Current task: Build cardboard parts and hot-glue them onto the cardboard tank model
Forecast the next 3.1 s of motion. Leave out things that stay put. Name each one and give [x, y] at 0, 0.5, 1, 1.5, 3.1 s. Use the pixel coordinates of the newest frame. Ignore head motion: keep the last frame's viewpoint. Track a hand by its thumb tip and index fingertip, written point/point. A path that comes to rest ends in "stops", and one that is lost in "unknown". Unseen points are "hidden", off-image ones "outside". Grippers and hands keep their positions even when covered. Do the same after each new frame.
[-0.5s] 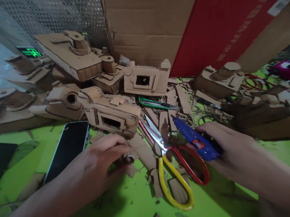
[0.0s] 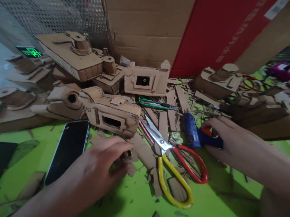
small white cardboard cylinder: [127, 155] [135, 168] [142, 166] [141, 168] [102, 138]
left hand: [128, 162]/[135, 150] [123, 171]/[140, 154] [145, 174]/[146, 166] [141, 174]/[139, 162] [103, 140]/[107, 131]
right hand: [207, 140]/[203, 132] [151, 182]/[147, 150] [143, 172]/[143, 160] [151, 170]/[144, 157] unknown

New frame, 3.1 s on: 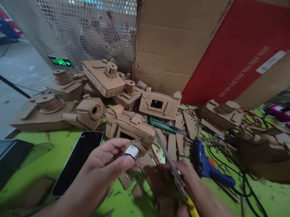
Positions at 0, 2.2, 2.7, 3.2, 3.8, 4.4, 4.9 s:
scissors with yellow and red handles: hidden [176, 190] [182, 188] [188, 186] [174, 191] [189, 187] [174, 190]
small white cardboard cylinder: [132, 153] [140, 168] [140, 170] [139, 168] [141, 174] [137, 165] [141, 175]
left hand: [136, 155]/[133, 147] [146, 175]/[141, 164] [148, 180]/[144, 171] [148, 177]/[143, 165] [152, 184]/[147, 174] [148, 171]/[139, 159] [150, 181]/[142, 169]

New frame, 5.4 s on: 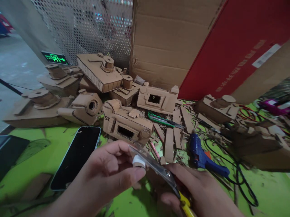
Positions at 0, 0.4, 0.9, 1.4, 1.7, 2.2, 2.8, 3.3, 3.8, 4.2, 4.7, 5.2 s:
scissors with yellow and red handles: [172, 182] [183, 180] [177, 181] [172, 181] [173, 180] [172, 179] [179, 180] [176, 181] [180, 183] [185, 179] [173, 180] [187, 177]
left hand: [149, 169]/[142, 163] [146, 167]/[141, 156] [148, 173]/[145, 160] [150, 170]/[146, 169] [154, 180]/[147, 163] [151, 171]/[145, 161] [150, 166]/[144, 159] [148, 173]/[139, 162] [149, 175]/[142, 165] [148, 169]/[142, 156] [147, 172]/[147, 174] [149, 166]/[150, 156]
right hand: [161, 191]/[164, 189] [166, 188]/[171, 187] outside/[164, 176] outside/[165, 188] [162, 212]/[164, 186] [161, 198]/[167, 189] [166, 188]/[170, 189] outside/[166, 184] [168, 197]/[174, 195] outside/[170, 176] [161, 205]/[165, 184] [171, 198]/[177, 182]

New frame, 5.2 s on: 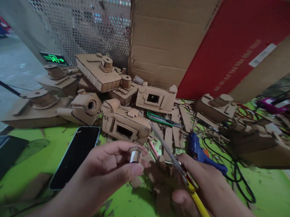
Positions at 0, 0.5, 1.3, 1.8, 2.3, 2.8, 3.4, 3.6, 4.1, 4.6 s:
scissors with yellow and red handles: [184, 174] [175, 179] [186, 174] [183, 174] [173, 177] [188, 175] [174, 180] [173, 181] [185, 178] [178, 178]
small white cardboard cylinder: [135, 157] [136, 164] [136, 160] [139, 156] [138, 161] [138, 160] [137, 169] [138, 168] [137, 162] [138, 161]
left hand: [147, 164]/[148, 154] [147, 175]/[140, 162] [149, 167]/[143, 154] [146, 161]/[144, 148] [147, 168]/[142, 156] [146, 167]/[140, 157] [145, 177]/[140, 162] [145, 177]/[139, 163] [146, 171]/[141, 157] [147, 169]/[137, 157]
right hand: [169, 195]/[175, 179] [165, 211]/[164, 175] [171, 184]/[177, 178] [174, 201]/[172, 176] [161, 199]/[166, 183] [173, 189]/[177, 177] [164, 211]/[164, 180] [162, 206]/[164, 185] [174, 194]/[176, 185] [169, 209]/[166, 177]

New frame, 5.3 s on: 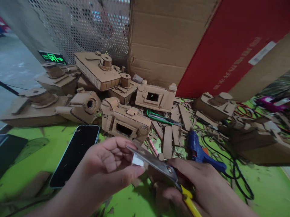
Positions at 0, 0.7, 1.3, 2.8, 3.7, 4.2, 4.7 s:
scissors with yellow and red handles: [173, 175] [179, 175] [172, 176] [173, 174] [179, 175] [174, 179] [182, 177]
small white cardboard cylinder: [137, 157] [137, 157] [139, 161] [139, 158] [136, 156] [138, 160] [136, 150]
right hand: [162, 189]/[170, 185] [171, 213]/[169, 176] [163, 196]/[166, 183] [162, 193]/[169, 183] [169, 205]/[166, 175] [163, 189]/[169, 188] outside/[169, 173]

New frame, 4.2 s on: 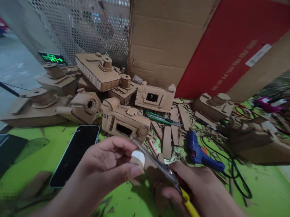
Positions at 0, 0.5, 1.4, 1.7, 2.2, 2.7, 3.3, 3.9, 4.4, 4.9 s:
scissors with yellow and red handles: [173, 178] [181, 175] [180, 173] [178, 175] [172, 175] [180, 179] [174, 174] [175, 177] [186, 175] [173, 175]
small white cardboard cylinder: [138, 159] [136, 150] [139, 156] [138, 156] [136, 159] [138, 157] [139, 159] [138, 162] [138, 158] [137, 160]
left hand: [145, 166]/[136, 151] [142, 158]/[136, 143] [144, 163]/[139, 150] [144, 165]/[139, 148] [144, 163]/[138, 151] [146, 164]/[142, 153] [148, 170]/[141, 155] [147, 171]/[139, 157] [146, 166]/[141, 151] [147, 167]/[137, 153]
right hand: [162, 188]/[169, 187] [175, 214]/[168, 172] [168, 184]/[178, 182] [168, 195]/[168, 173] [161, 187]/[167, 181] [168, 183]/[177, 184] [161, 187]/[164, 173] [167, 178]/[175, 186] [172, 192]/[174, 174] [162, 184]/[164, 176]

